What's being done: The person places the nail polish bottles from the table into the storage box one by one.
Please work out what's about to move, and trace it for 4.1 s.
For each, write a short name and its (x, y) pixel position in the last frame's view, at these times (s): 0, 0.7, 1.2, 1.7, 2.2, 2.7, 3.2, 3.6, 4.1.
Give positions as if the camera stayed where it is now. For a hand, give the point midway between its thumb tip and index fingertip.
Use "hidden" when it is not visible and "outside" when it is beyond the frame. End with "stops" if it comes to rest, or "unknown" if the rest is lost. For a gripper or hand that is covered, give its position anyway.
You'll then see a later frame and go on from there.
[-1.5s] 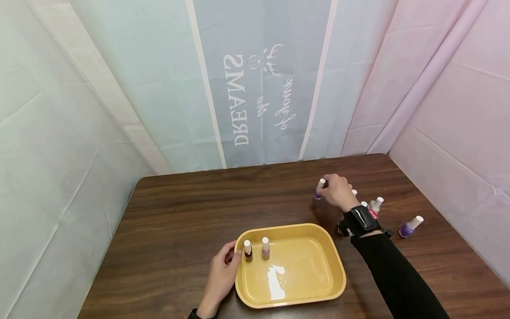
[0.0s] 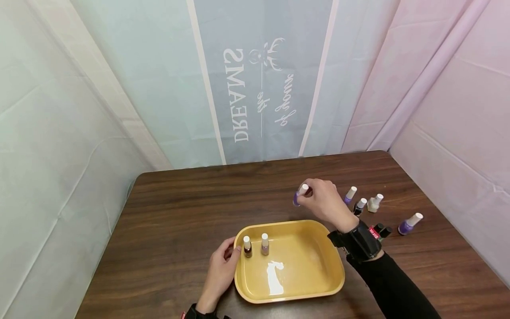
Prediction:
purple nail polish bottle with white cap: (300, 195) (293, 207) (287, 218) (287, 226) (285, 234) (283, 237) stops
right hand: (307, 199) (298, 211) (291, 224) (290, 232) (290, 239) (290, 242) stops

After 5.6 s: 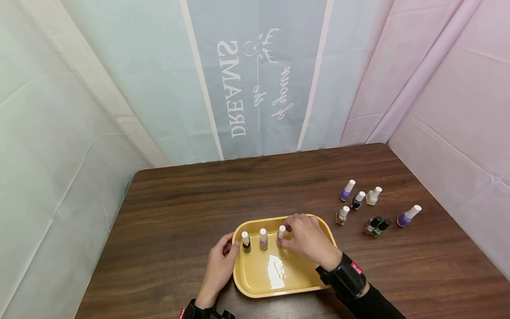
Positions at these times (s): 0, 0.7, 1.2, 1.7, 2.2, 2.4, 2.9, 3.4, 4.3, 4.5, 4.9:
right hand: (286, 239) (297, 233) (314, 220) (351, 202) (352, 208) (351, 209) stops

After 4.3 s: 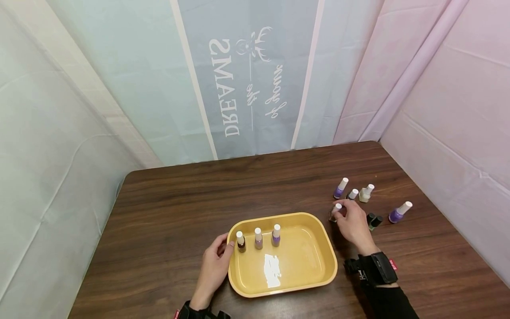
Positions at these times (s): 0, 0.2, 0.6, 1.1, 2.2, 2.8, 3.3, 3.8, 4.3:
beige glitter nail polish bottle with white cap: (335, 212) (335, 212) (335, 210) (333, 207) (320, 209) (311, 215) (304, 223) (297, 230) (293, 232)
right hand: (341, 210) (341, 210) (341, 207) (339, 204) (326, 207) (315, 215) (307, 225) (301, 231) (298, 232)

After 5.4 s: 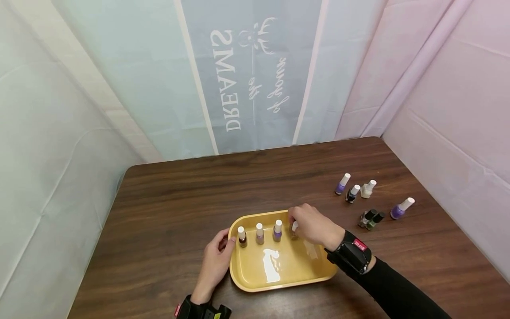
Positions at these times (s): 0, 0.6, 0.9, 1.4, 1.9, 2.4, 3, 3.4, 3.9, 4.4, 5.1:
right hand: (300, 229) (306, 224) (320, 215) (348, 196) (364, 187) (364, 189) (363, 192) (363, 192) (362, 192) (362, 192) (359, 195)

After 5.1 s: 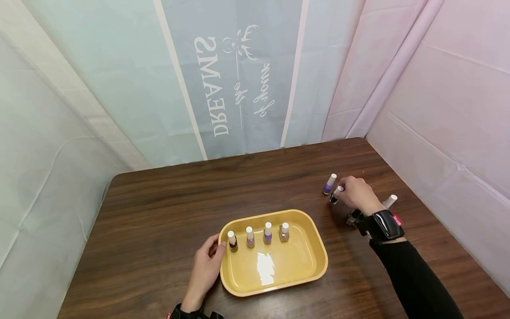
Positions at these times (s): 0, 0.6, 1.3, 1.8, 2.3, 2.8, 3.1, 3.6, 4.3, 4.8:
black nail polish bottle with white cap: (336, 195) (333, 195) (320, 201) (312, 208) (304, 219) (302, 224) (302, 226) (301, 229) stops
right hand: (345, 194) (342, 195) (330, 201) (321, 209) (312, 219) (308, 225) (308, 227) stops

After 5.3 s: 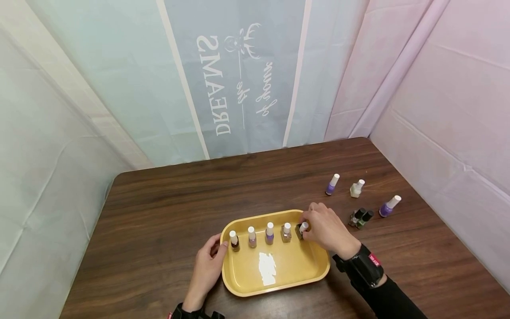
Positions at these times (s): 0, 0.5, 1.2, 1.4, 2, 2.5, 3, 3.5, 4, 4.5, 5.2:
right hand: (308, 231) (306, 233) (329, 192) (343, 184) (344, 184) (342, 183) stops

